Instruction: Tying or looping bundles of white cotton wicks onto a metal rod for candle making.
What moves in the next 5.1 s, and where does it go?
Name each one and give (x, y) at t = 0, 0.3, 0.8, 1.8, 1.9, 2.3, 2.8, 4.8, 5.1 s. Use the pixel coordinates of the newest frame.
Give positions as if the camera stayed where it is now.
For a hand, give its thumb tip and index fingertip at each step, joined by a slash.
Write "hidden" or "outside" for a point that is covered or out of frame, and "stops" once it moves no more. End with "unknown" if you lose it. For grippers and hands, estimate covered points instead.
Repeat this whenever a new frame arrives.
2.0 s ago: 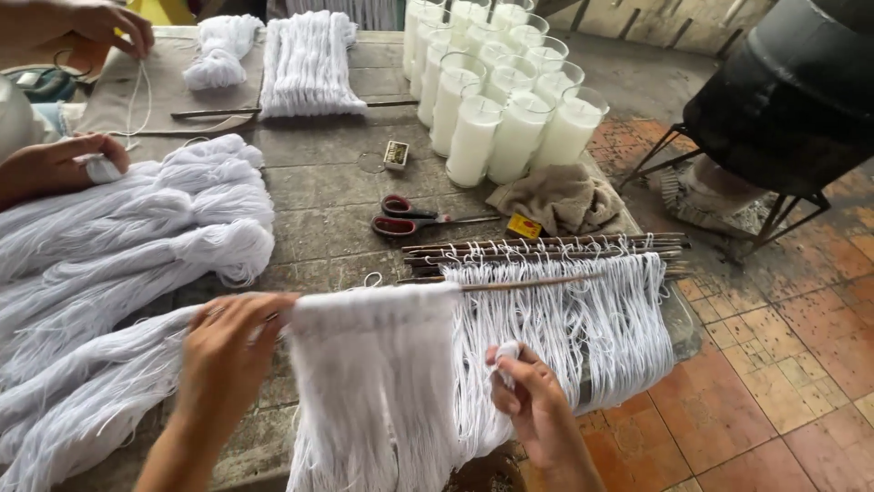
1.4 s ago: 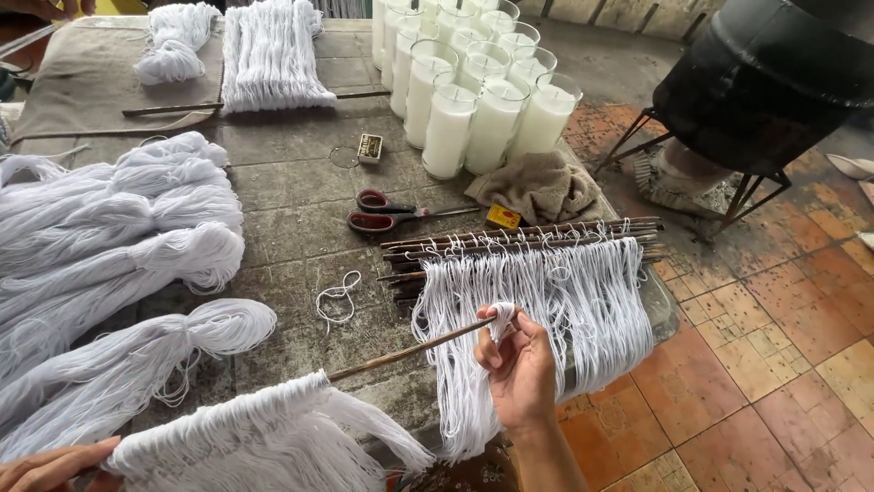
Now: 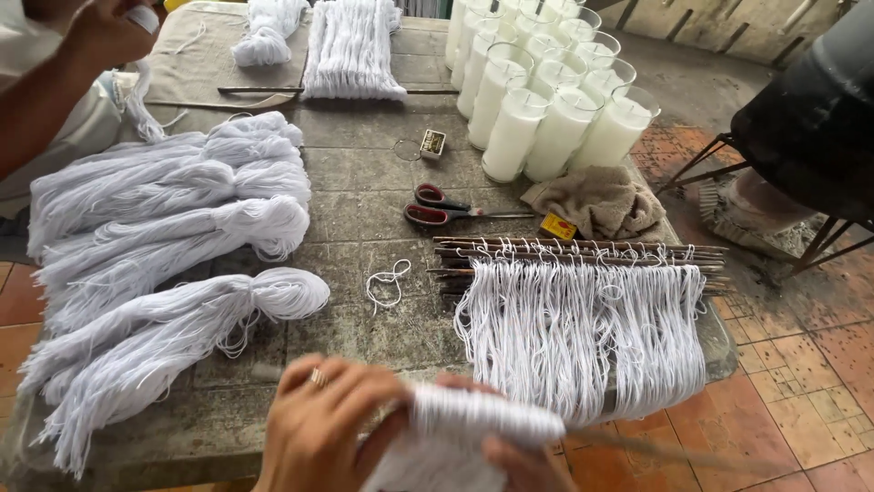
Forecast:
rod hung with white wicks: (471, 426) (464, 343) (436, 342) (425, 373) (436, 375) (440, 321) (463, 258) (587, 269) (435, 344)
single white wick strand: hidden hidden hidden hidden hidden (315, 474) (328, 471) outside (187, 464)
left hand: (408, 392)/(399, 395) (418, 315)/(415, 307) (373, 325)/(374, 313) (320, 334)/(321, 327) (267, 352)/(197, 339) (248, 393)/(272, 359) (261, 418)/(232, 343) outside (173, 405)/(193, 417)
right hand: (489, 441)/(451, 371) (458, 434)/(485, 431) (401, 297)/(405, 279) (509, 384)/(531, 360) (548, 395)/(548, 400) (585, 362)/(575, 336) (605, 321)/(599, 288) (770, 321)/(742, 344) (513, 326)/(521, 337)

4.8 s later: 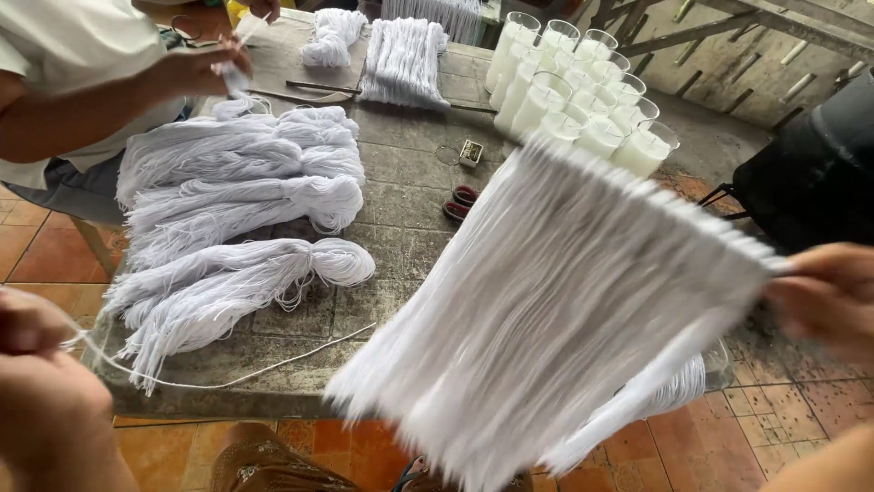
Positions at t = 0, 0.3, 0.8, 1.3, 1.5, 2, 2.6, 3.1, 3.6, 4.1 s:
rod hung with white wicks: (621, 246) (475, 311) (435, 312) stops
single white wick strand: (178, 384) (293, 357) (382, 352) (357, 412) (340, 391) (424, 379) (355, 344) (333, 323) (335, 331) (338, 334)
left hand: outside/(16, 347) (286, 309)/(301, 321) (382, 261)/(380, 287) (390, 309)/(388, 260) (356, 298)/(373, 335) (341, 327)/(341, 323) (323, 331)/(324, 333) (329, 341)/(298, 333) (327, 341)/(302, 339) (329, 337)/(354, 318)
right hand: (770, 287)/(747, 310) (547, 299)/(551, 311) (467, 273)/(460, 308) (395, 281)/(409, 318) (414, 251)/(424, 284) (503, 272)/(506, 297) (354, 311)/(361, 315) (341, 326)/(340, 296) (341, 335)/(332, 310) (336, 307)/(345, 266)

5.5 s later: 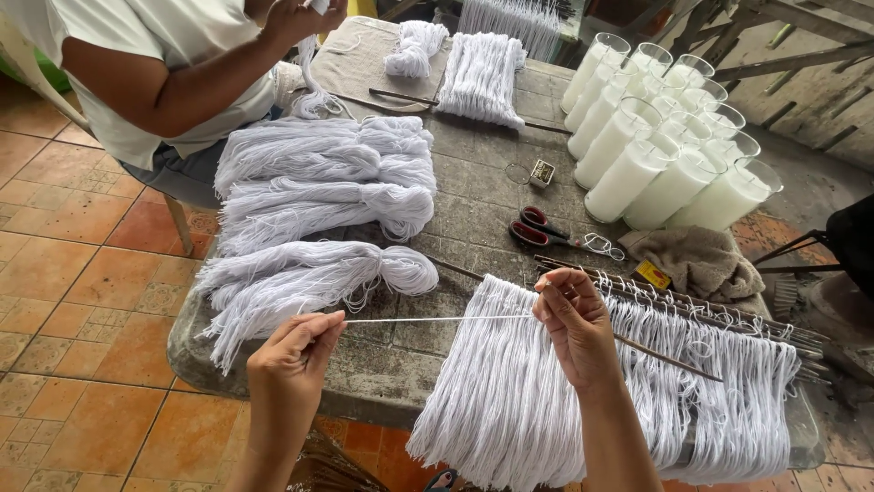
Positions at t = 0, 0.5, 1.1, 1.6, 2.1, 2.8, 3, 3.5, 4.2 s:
single white wick strand: (437, 318) (393, 331) (353, 367) (380, 355) (392, 353) (436, 339) (434, 341) (440, 347) (419, 340)
left hand: (341, 329)/(341, 315) (373, 333)/(363, 331) (392, 357)/(400, 350) (430, 344)/(431, 335) (426, 350)/(428, 345) (426, 336)/(422, 340) (415, 344)/(424, 331) (434, 353)/(430, 362) (397, 330)/(388, 325)
right hand: (548, 291)/(551, 281) (379, 347)/(375, 317) (396, 369)/(389, 357) (442, 347)/(443, 348) (451, 342)/(453, 342) (438, 349)/(438, 347) (438, 341)/(439, 339) (443, 329)/(448, 343) (442, 349)/(437, 357)

